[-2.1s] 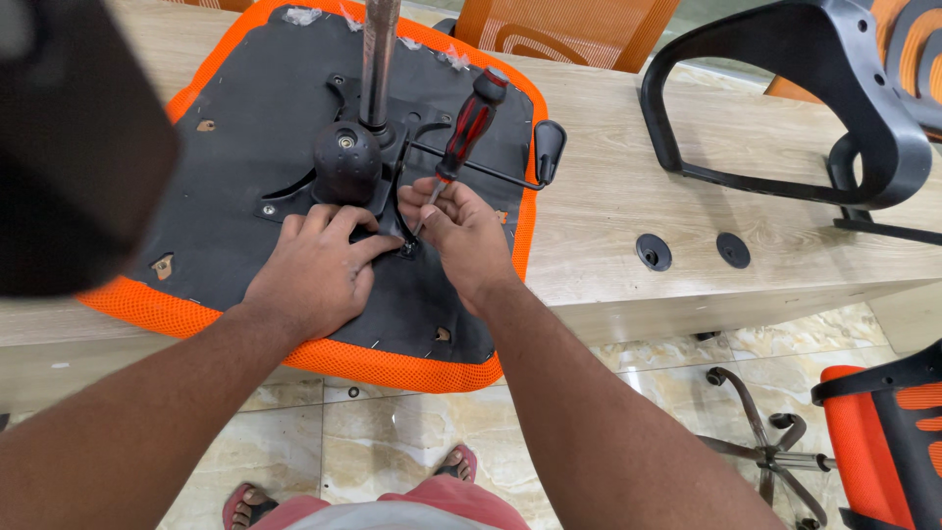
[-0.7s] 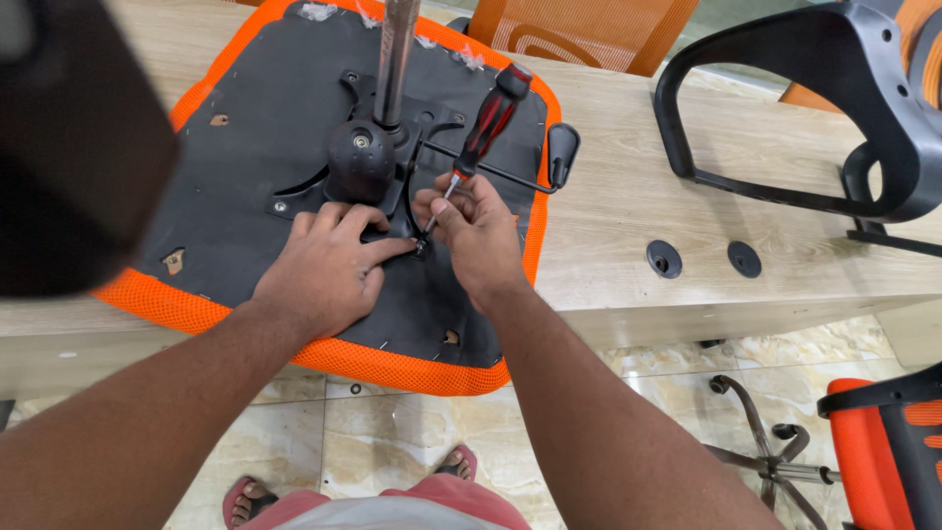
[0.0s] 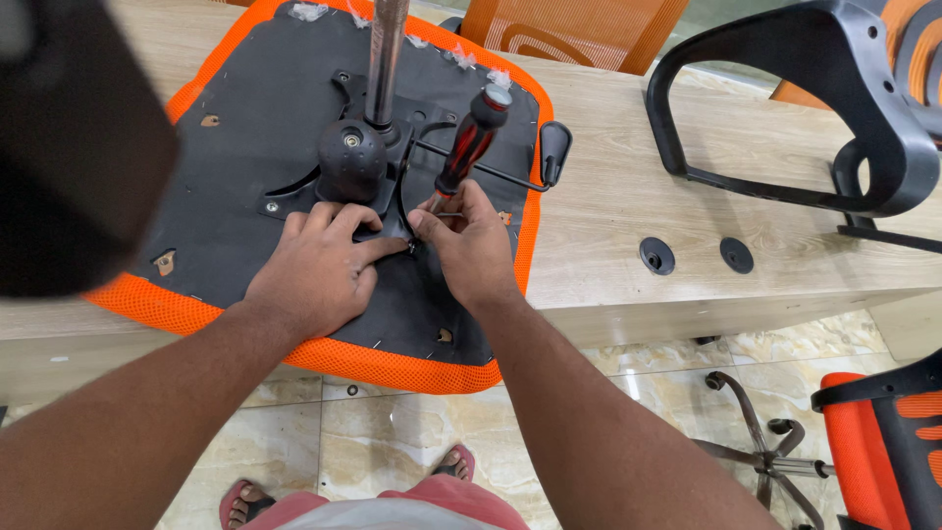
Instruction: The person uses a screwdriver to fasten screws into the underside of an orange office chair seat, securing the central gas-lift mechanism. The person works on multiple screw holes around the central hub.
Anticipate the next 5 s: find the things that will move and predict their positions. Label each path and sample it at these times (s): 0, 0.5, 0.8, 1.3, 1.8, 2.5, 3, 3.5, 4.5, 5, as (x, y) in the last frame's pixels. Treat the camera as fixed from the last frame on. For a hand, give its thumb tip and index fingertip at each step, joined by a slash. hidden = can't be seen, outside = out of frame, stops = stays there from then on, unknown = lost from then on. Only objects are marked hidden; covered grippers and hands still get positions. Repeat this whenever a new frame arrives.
red and black screwdriver: (467, 150) (466, 140) (467, 142) (459, 134) (451, 130) (484, 151) (471, 139) (460, 130) (471, 136) (437, 130)
right hand: (418, 218)/(432, 215) (421, 211)/(417, 199) (418, 208)/(429, 206) (416, 213)/(420, 202) (418, 214)/(423, 203) (427, 216)/(420, 195) (426, 217)/(428, 211) (416, 212)/(420, 202) (429, 206)/(422, 189) (423, 208)/(414, 192)

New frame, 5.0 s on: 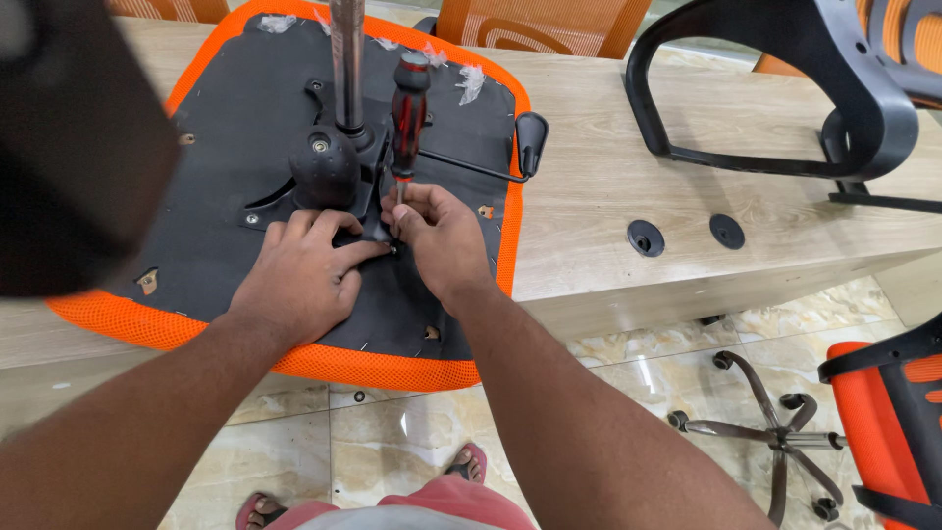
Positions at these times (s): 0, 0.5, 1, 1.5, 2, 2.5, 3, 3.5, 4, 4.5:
red and black screwdriver: (406, 127) (444, 134) (447, 141) (460, 152) (438, 142) (431, 139) (433, 145) (448, 148) (451, 147) (433, 135)
right hand: (397, 205)/(389, 191) (401, 210)/(406, 203) (395, 215)/(401, 207) (407, 217)/(398, 201) (401, 223)/(402, 215) (394, 217)/(401, 217) (396, 224)/(407, 223) (401, 226)/(401, 221) (394, 222)/(407, 213) (394, 213)/(395, 196)

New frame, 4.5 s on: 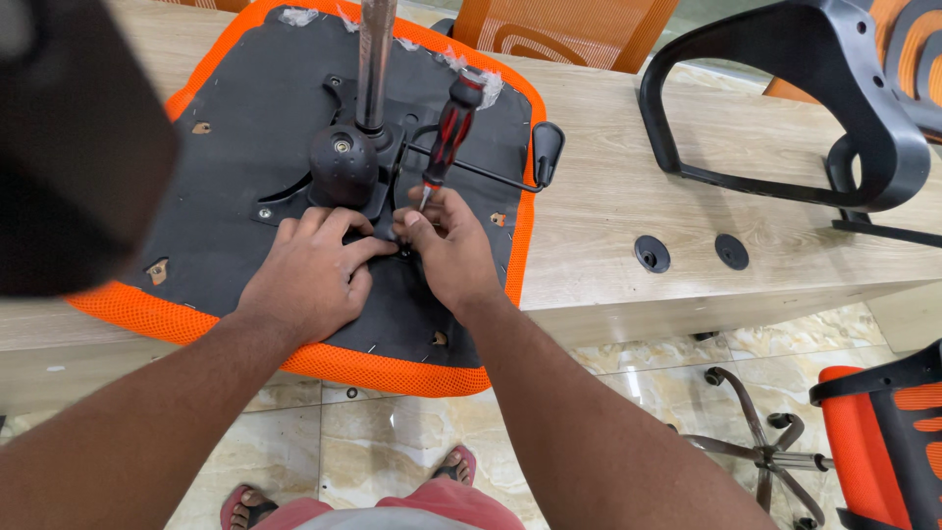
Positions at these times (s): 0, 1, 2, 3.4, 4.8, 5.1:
red and black screwdriver: (450, 137) (449, 148) (462, 153) (460, 144) (470, 156) (451, 160)
right hand: (408, 213)/(409, 196) (399, 218)/(413, 217) (412, 228)/(425, 225) (409, 222)/(411, 208) (412, 223)/(419, 216) (406, 231)/(414, 231)

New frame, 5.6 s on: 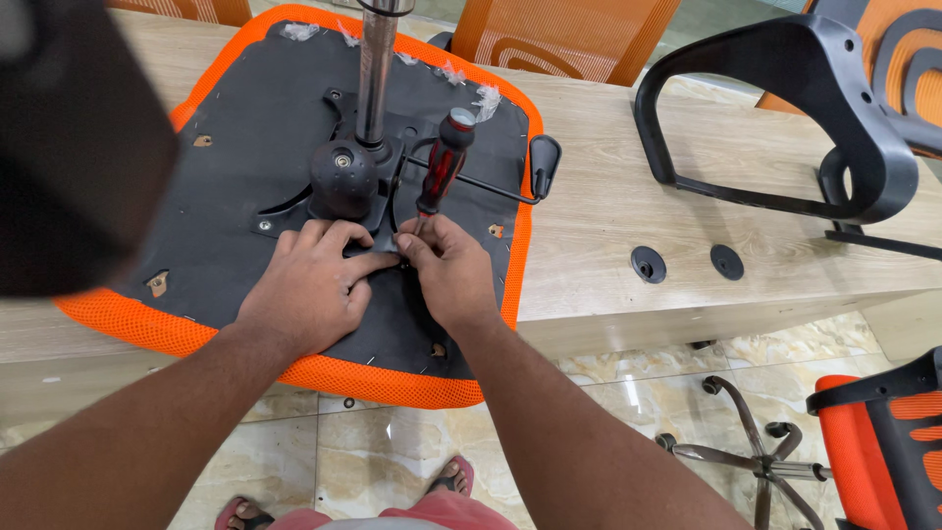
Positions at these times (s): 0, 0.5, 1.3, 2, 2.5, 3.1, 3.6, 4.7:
left hand: (360, 287)/(390, 259) (359, 287)/(388, 260) (361, 286)/(388, 260) (360, 286)/(389, 259) (362, 287)/(389, 260) (361, 288)/(387, 262) (359, 288)/(389, 258) (401, 264)/(392, 258)
right hand: (404, 239)/(404, 233) (409, 245)/(415, 240) (412, 234)/(413, 230) (410, 235)/(413, 233) (412, 240)/(408, 224) (400, 239)/(404, 231) (393, 237)/(409, 244) (391, 210)/(412, 220)

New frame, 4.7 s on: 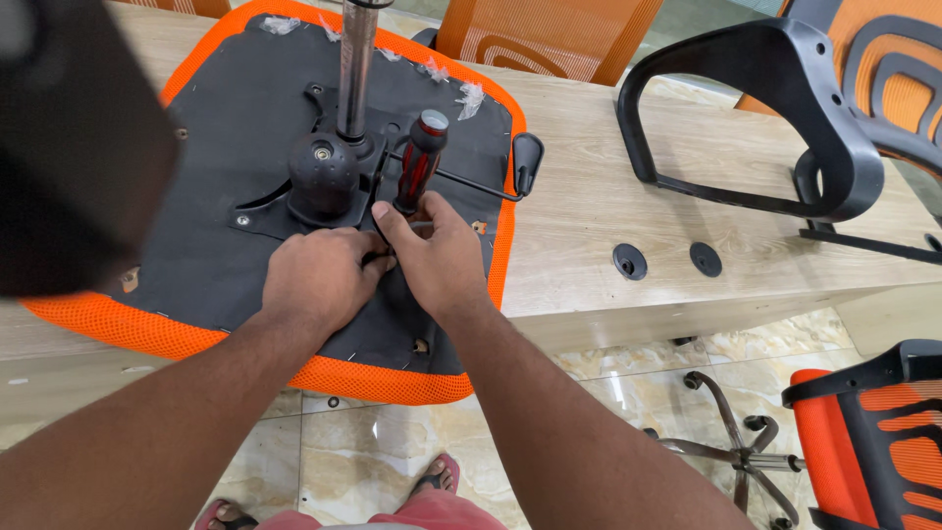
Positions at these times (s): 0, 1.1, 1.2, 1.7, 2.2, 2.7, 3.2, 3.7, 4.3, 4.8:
red and black screwdriver: (418, 165) (415, 162) (411, 166) (408, 165) (413, 166) (419, 164) (440, 170) (453, 186) (320, 192) (226, 200)
left hand: (387, 262)/(378, 256) (391, 264)/(379, 260) (390, 266)/(376, 262) (386, 265)/(375, 262) (385, 267)/(375, 261) (385, 268)/(375, 260) (383, 268)/(376, 257) (372, 271)/(373, 260) (282, 293)/(278, 278) (176, 288)/(177, 266)
right hand: (377, 207)/(398, 217) (397, 208)/(386, 180) (388, 209)/(385, 189) (380, 208)/(404, 184) (389, 213)/(394, 188) (389, 204)/(395, 179) (396, 201)/(427, 201) (411, 198)/(412, 204) (289, 214)/(299, 231) (202, 208)/(201, 236)

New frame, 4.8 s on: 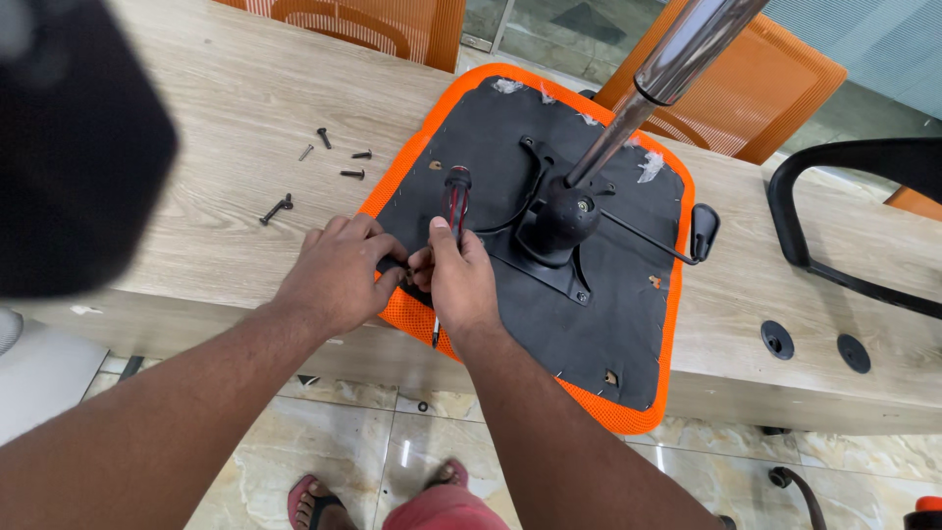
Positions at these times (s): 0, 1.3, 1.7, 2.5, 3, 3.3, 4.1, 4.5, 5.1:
red and black screwdriver: (455, 218) (335, 177) (315, 187) (320, 177) (383, 176) (427, 202) (517, 232) (511, 232) (487, 234)
long black screw: (271, 213) (271, 213) (268, 207) (267, 189) (342, 177) (387, 177) (474, 226) hidden hidden
left hand: (397, 278)/(397, 260) (276, 248)/(289, 215) (285, 231)/(280, 215) (271, 200)/(275, 197) (357, 193)/(368, 195) (395, 194)/(403, 191) (473, 225)/(467, 226) (495, 231)/(474, 241) (478, 250)/(473, 250)
right hand: (439, 220)/(426, 241) (313, 190)/(338, 215) (295, 204)/(330, 218) (299, 195)/(327, 217) (367, 183)/(359, 196) (417, 204)/(406, 221) (484, 237)/(484, 254) (485, 239)/(484, 248) (467, 256)/(474, 249)

